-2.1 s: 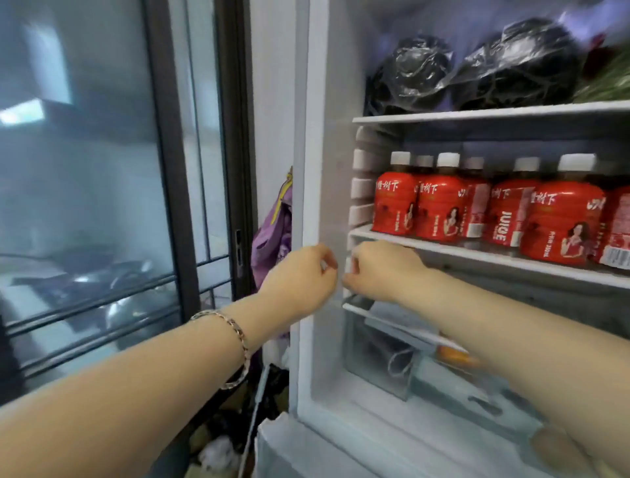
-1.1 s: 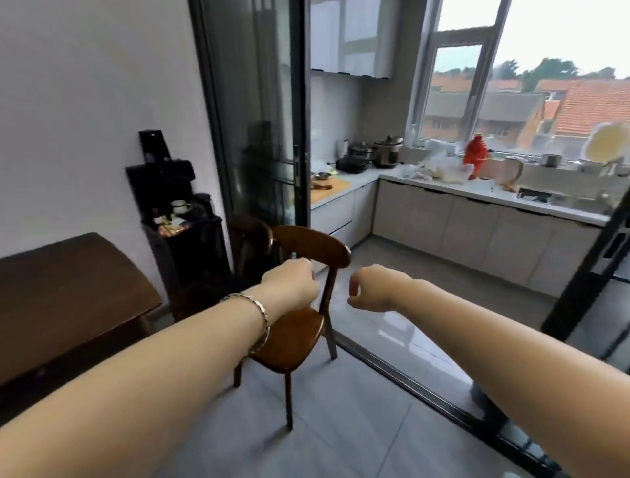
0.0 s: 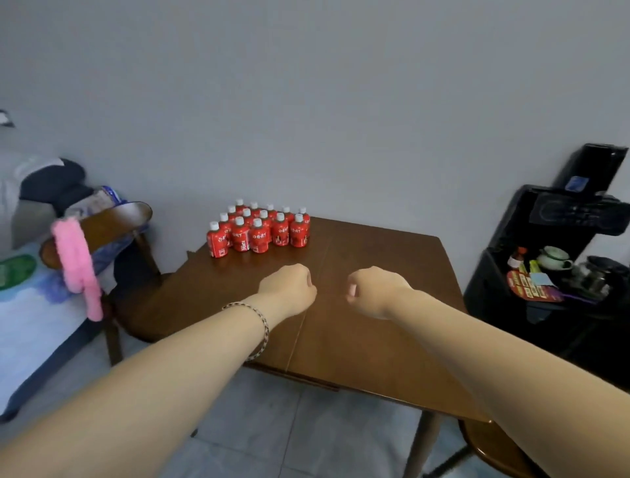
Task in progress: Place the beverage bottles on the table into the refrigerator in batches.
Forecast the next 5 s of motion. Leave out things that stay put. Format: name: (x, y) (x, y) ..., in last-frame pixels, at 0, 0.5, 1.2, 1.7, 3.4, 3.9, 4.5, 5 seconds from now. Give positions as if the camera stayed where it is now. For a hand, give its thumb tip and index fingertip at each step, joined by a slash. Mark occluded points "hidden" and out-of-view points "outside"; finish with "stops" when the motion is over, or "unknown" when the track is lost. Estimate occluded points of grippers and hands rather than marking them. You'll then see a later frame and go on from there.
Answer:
red juice bottle with white cap: (259, 239) (259, 239) (259, 239) (261, 241) (277, 268) (282, 258) (366, 251) outside
red juice bottle with white cap: (281, 232) (281, 232) (281, 232) (280, 233) (274, 253) (281, 242) (379, 226) outside
red juice bottle with white cap: (298, 233) (298, 233) (298, 233) (300, 230) (294, 257) (302, 250) (413, 253) hidden
left hand: (311, 282)/(312, 288) (271, 222)/(271, 226) (265, 230)/(249, 221) (264, 237)/(255, 227) (271, 268)/(269, 237) (274, 254)/(278, 221) (349, 248)/(373, 191) outside
right hand: (350, 292)/(350, 296) (300, 230)/(301, 235) (276, 220)/(290, 212) (271, 222)/(282, 224) unknown

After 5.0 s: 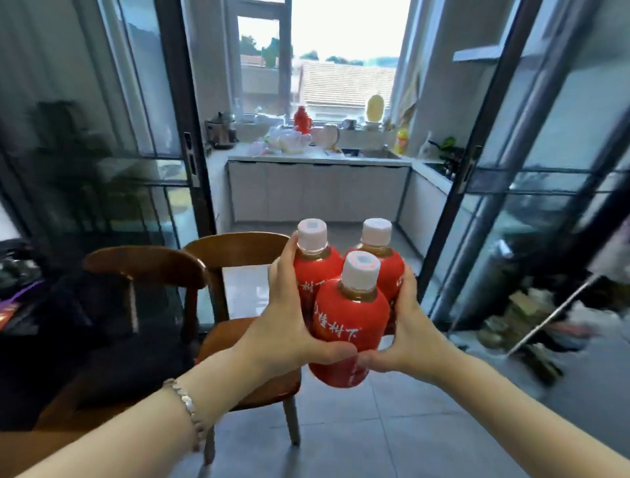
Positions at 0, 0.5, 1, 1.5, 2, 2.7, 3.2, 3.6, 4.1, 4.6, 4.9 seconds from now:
red juice bottle with white cap: (348, 323) (577, 237) outside outside outside outside outside outside outside outside outside
red juice bottle with white cap: (315, 272) (564, 197) outside outside outside outside outside outside outside outside outside
red juice bottle with white cap: (377, 270) outside outside outside outside outside outside outside outside outside hidden
left hand: (363, 347)/(302, 227) (590, 236)/(572, 158) outside outside outside outside outside outside outside outside outside
right hand: (348, 358)/(384, 246) (567, 242)/outside outside outside outside outside outside outside outside outside outside

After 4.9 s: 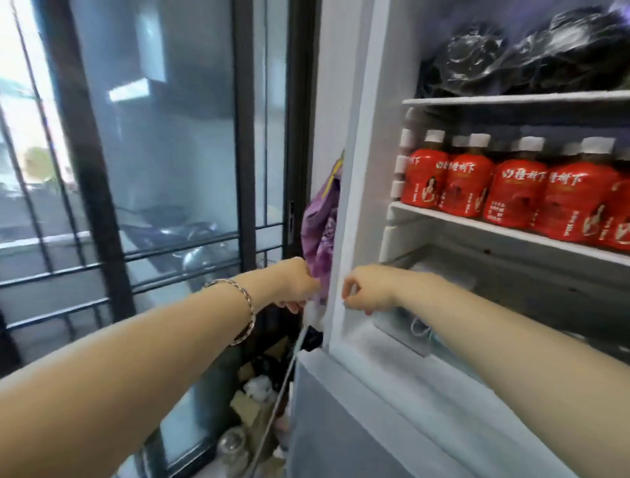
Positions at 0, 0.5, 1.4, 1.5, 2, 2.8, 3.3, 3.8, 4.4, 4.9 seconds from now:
left hand: (313, 286)/(309, 299) outside unknown
right hand: (344, 299)/(345, 303) outside unknown

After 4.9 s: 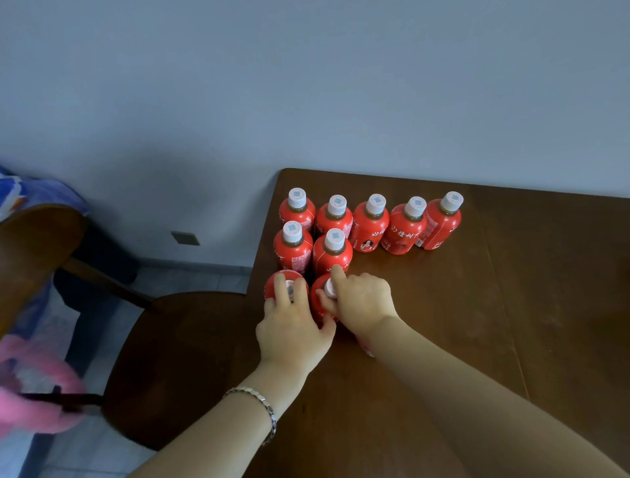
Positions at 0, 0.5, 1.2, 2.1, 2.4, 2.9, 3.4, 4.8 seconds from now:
red juice bottle with white cap: (302, 344) (305, 347) (294, 363) (301, 392) (445, 474) hidden hidden hidden
red juice bottle with white cap: (285, 290) (263, 289) (259, 291) (320, 315) (473, 373) hidden hidden hidden
red juice bottle with white cap: (328, 297) (348, 307) (390, 344) (415, 352) (532, 411) hidden hidden hidden
red juice bottle with white cap: (368, 343) (380, 350) (432, 422) (449, 434) outside hidden hidden hidden
left hand: (330, 308)/(303, 275) (330, 292)/(312, 269) (317, 315)/(319, 277) (327, 350)/(341, 310) (493, 410)/(506, 367) unknown
right hand: (316, 283)/(332, 269) (347, 303)/(370, 297) (392, 329)/(421, 325) (416, 341)/(445, 341) (547, 401)/(589, 409) unknown

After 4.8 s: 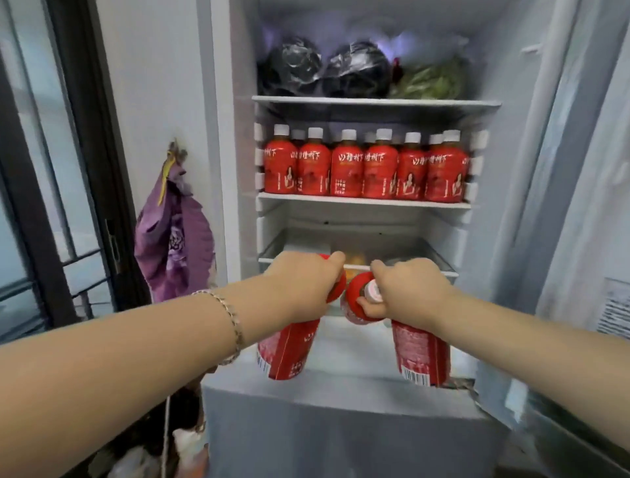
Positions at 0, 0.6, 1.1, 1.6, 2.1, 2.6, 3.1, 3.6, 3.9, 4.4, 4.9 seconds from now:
red juice bottle with white cap: (286, 343) (304, 222) (326, 218) (338, 218) (345, 217) hidden hidden hidden hidden hidden hidden
red juice bottle with white cap: (331, 279) (346, 231) (362, 230) (374, 232) (374, 232) hidden hidden hidden hidden hidden hidden
red juice bottle with white cap: (364, 298) (372, 234) (393, 231) (399, 231) (399, 231) hidden hidden hidden hidden hidden hidden
red juice bottle with white cap: (421, 348) (407, 225) (410, 219) (410, 219) (416, 223) hidden hidden hidden hidden hidden hidden
left hand: (325, 284)/(332, 261) (334, 241)/(348, 239) (357, 238)/(344, 213) (355, 243)/(330, 218) (283, 270)/(282, 274) outside unknown
right hand: (351, 289)/(370, 266) (386, 257)/(381, 242) (381, 235)/(408, 225) (405, 228)/(419, 233) (299, 279)/(313, 279) outside/(140, 468) unknown

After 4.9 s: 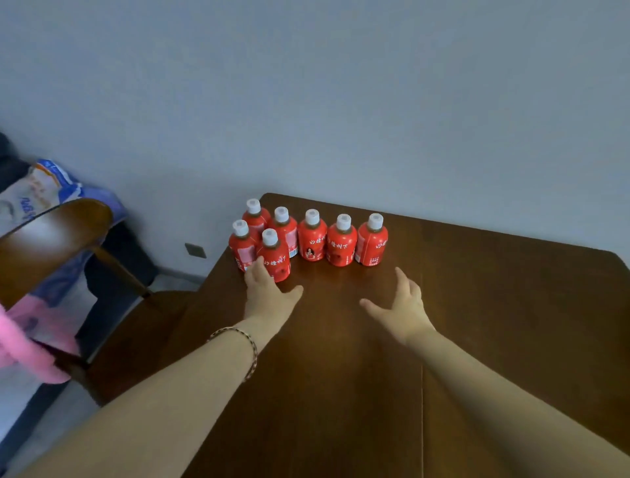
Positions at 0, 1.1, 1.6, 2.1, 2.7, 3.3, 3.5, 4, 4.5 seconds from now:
red juice bottle with white cap: (275, 258) (304, 268) (324, 299) (329, 302) (346, 295) hidden hidden hidden hidden
red juice bottle with white cap: (342, 243) (338, 248) (312, 275) (312, 275) (331, 265) outside hidden hidden hidden
red juice bottle with white cap: (371, 242) (369, 238) (346, 280) (350, 279) (375, 272) outside hidden hidden hidden
left hand: (300, 284)/(262, 252) (312, 259)/(311, 248) (328, 309)/(310, 239) (332, 329)/(305, 261) (352, 331)/(321, 250) unknown
right hand: (361, 299)/(396, 264) (332, 236)/(341, 227) (315, 306)/(321, 269) (326, 302)/(329, 264) (339, 284)/(349, 260) unknown

